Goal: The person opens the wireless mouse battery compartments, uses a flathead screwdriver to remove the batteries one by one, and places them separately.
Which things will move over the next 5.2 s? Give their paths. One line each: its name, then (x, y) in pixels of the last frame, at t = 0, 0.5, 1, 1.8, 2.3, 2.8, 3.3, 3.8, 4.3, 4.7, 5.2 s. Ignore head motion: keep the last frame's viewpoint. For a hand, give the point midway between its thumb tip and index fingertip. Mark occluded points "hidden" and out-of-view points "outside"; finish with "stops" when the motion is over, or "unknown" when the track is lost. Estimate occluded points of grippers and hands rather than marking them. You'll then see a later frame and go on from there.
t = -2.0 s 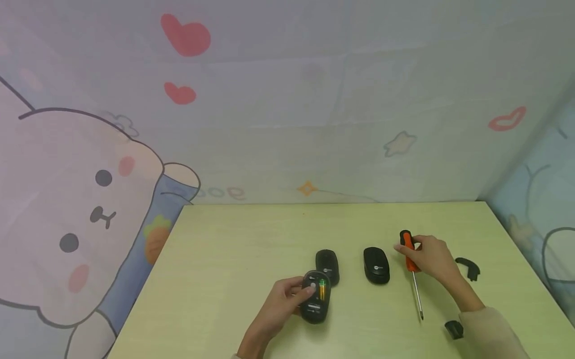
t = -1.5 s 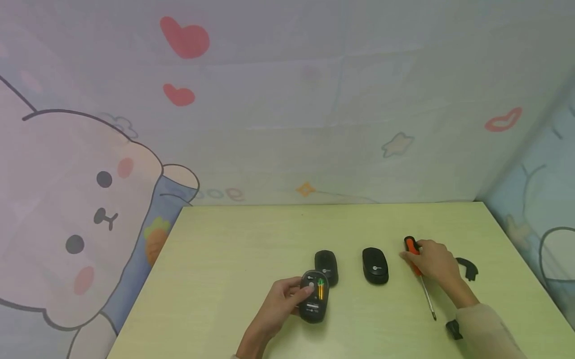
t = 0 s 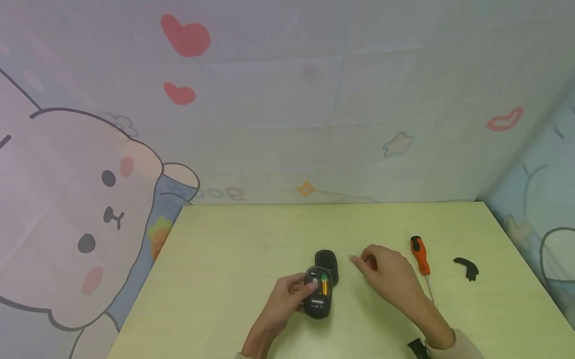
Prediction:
gold and green battery: (324, 285) (325, 287) (330, 288) hidden hidden (328, 287) (330, 283) (347, 272) (389, 267) (440, 270) (468, 286)
right hand: (350, 257) (325, 275) (325, 273) (327, 270) (322, 273) (324, 273) (325, 267) (343, 255) (384, 252) (431, 254) (456, 272)

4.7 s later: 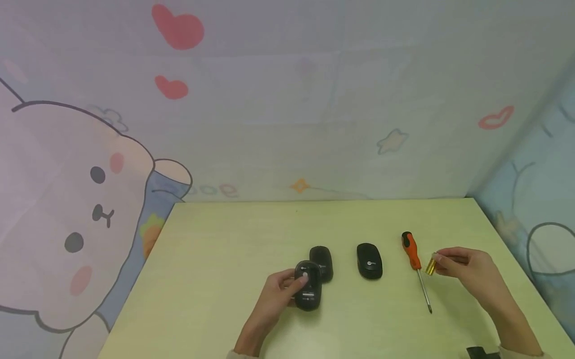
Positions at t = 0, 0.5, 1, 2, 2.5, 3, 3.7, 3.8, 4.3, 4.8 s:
black wireless mouse: (307, 285) (305, 285) (304, 285) (302, 284) (303, 285) (302, 286) (299, 286) (298, 284) (287, 276) (278, 270)
gold and green battery: (432, 265) (459, 281) (467, 285) stops
left hand: (306, 269) (303, 268) (301, 268) (299, 267) (299, 268) (300, 269) (296, 269) (296, 267) (286, 260) (276, 254)
right hand: (423, 250) (447, 266) (453, 272) (450, 268) (451, 268) (449, 263) (342, 281) (329, 282) (292, 273) (283, 269)

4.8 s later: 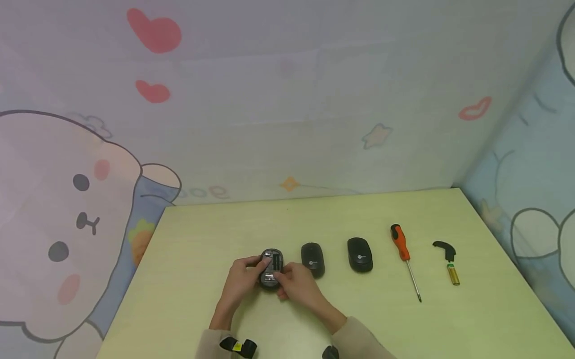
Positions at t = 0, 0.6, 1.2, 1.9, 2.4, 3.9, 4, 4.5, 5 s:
left hand: (268, 253) (262, 249) (261, 250) (254, 247) (259, 250) (307, 257) stops
right hand: (275, 267) (272, 261) (273, 259) (275, 256) (292, 248) (314, 254) stops

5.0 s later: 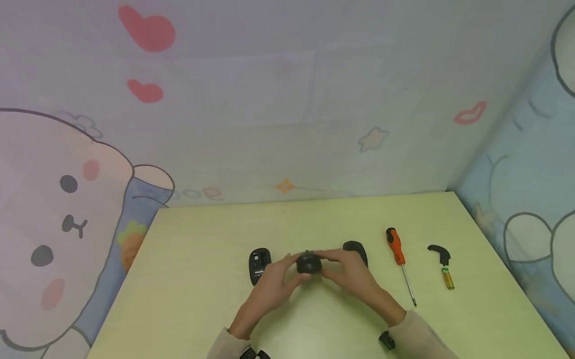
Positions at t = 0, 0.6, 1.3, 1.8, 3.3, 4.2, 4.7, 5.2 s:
black wireless mouse: (309, 263) (310, 268) (307, 275) (308, 277) (312, 281) (312, 283) stops
black battery cover: hidden hidden (310, 257) (310, 260) (315, 264) (315, 261) (330, 248) (375, 238)
left hand: (303, 258) (303, 263) (301, 264) (302, 268) (307, 272) (307, 274) (305, 275) (302, 274)
right hand: (312, 257) (312, 263) (310, 265) (311, 264) (312, 265) (312, 257) (328, 244) (373, 234)

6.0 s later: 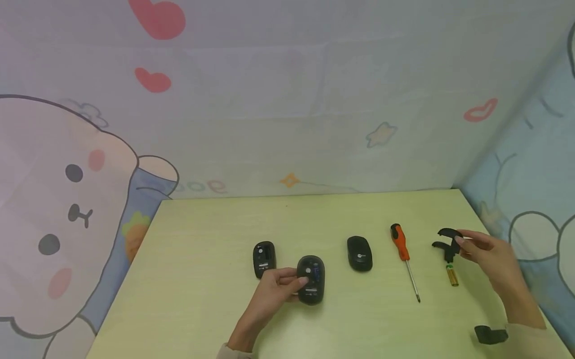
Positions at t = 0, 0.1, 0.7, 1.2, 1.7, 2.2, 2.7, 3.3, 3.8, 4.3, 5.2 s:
orange and black screwdriver: (405, 261) (405, 261) (405, 261) (405, 261) (405, 261) (405, 261) (405, 261) (405, 260) (405, 261) (402, 260) (372, 238)
black wireless mouse: (310, 279) (310, 280) (311, 281) (311, 282) (311, 282) (313, 284) (315, 289) (317, 289) (314, 286) stops
black battery cover: (452, 236) (459, 239) (470, 255) stops
right hand: (445, 231) (450, 235) (464, 248) (463, 248) (466, 247) (452, 236) (413, 236) (390, 242) (390, 243) (389, 242) (368, 222)

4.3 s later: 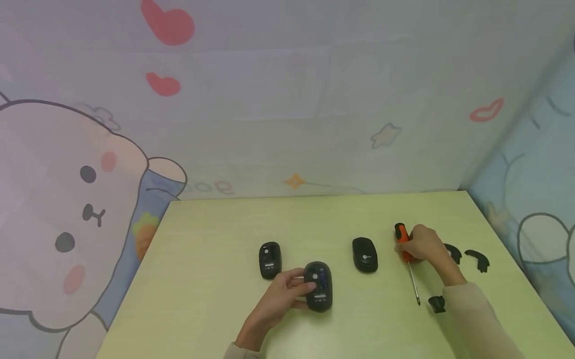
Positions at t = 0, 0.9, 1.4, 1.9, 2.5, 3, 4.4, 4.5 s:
orange and black screwdriver: (408, 261) (377, 239) (368, 242) (351, 254) (345, 257) (345, 260) (355, 240) (354, 242)
black wireless mouse: (318, 286) (319, 284) (319, 283) (321, 282) (322, 284) (322, 285) (326, 297) (327, 298)
left hand: (312, 272) (314, 269) (313, 267) (316, 268) (318, 268) (319, 269) (323, 280) (324, 281)
right hand: (394, 243) (372, 222) (365, 226) (352, 244) (344, 250) (342, 252) (352, 216) (352, 215)

